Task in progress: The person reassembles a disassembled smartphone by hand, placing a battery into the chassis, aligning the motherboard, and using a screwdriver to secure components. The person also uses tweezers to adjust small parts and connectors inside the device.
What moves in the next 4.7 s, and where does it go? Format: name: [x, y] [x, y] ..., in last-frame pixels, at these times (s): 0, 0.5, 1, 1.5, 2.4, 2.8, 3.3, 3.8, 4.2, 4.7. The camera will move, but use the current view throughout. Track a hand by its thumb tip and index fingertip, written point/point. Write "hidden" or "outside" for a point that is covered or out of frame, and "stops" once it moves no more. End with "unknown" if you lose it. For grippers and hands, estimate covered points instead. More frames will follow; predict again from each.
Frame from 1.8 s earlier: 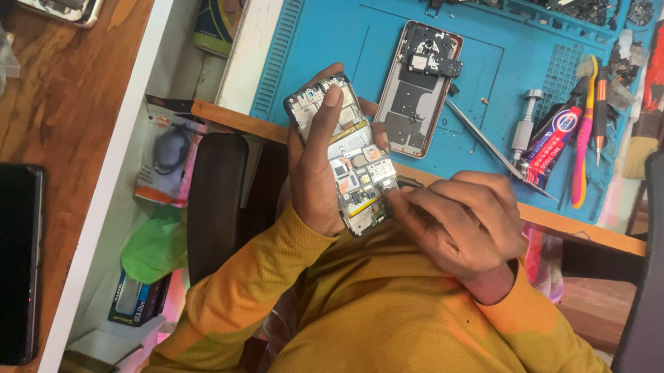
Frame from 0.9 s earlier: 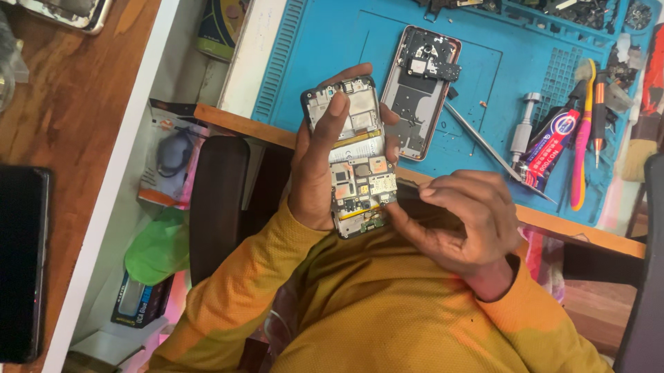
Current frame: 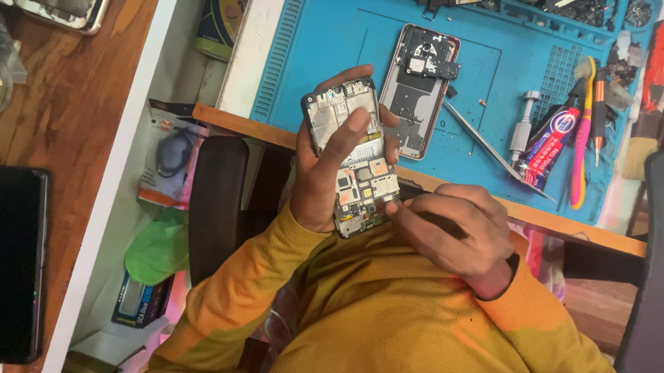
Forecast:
open smartphone chassis with battery: [352, 156] [360, 162] [368, 176] [374, 183] [374, 180] [372, 181] [373, 181] [371, 182] [375, 182] [381, 184]
phone motherboard: [366, 186] [380, 180] [413, 132] [399, 139] [396, 137] [388, 141] [387, 142] [384, 142] [388, 141] [395, 142]
left hand: [360, 117]/[367, 76] [294, 100]/[381, 84] [315, 97]/[409, 104] [329, 105]/[417, 113] [335, 105]/[416, 116] [340, 104]/[418, 115] [341, 106]/[418, 116] [340, 106]/[414, 114] [363, 127]/[413, 106] [373, 128]/[408, 101]
right hand: [395, 206]/[400, 209] [413, 185]/[429, 182] [444, 145]/[447, 130] [431, 148]/[437, 122] [430, 141]/[432, 114] [423, 143]/[424, 113] [424, 144]/[422, 118] [415, 142]/[417, 119] [410, 142]/[422, 101] [436, 138]/[414, 118]

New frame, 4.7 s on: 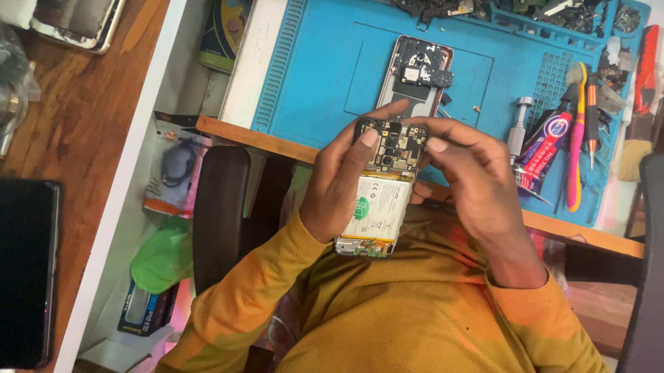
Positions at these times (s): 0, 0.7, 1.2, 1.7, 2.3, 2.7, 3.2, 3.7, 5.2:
phone motherboard: [391, 147] [378, 136] [380, 137] [381, 143] [383, 143] [385, 146] [380, 140] [380, 143] [385, 155]
left hand: [369, 134]/[403, 108] [354, 122]/[390, 100] [356, 123]/[393, 100] [393, 146]/[400, 106] [395, 148]/[403, 108] [400, 151]/[407, 109] [396, 145]/[400, 104] [395, 147]/[400, 108] [344, 147]/[403, 124]
right hand: [431, 143]/[410, 123] [407, 169]/[408, 104] [410, 165]/[407, 103] [414, 166]/[407, 113] [415, 164]/[408, 112] [414, 163]/[411, 114] [417, 161]/[408, 110] [416, 167]/[409, 113] [399, 181]/[412, 117]

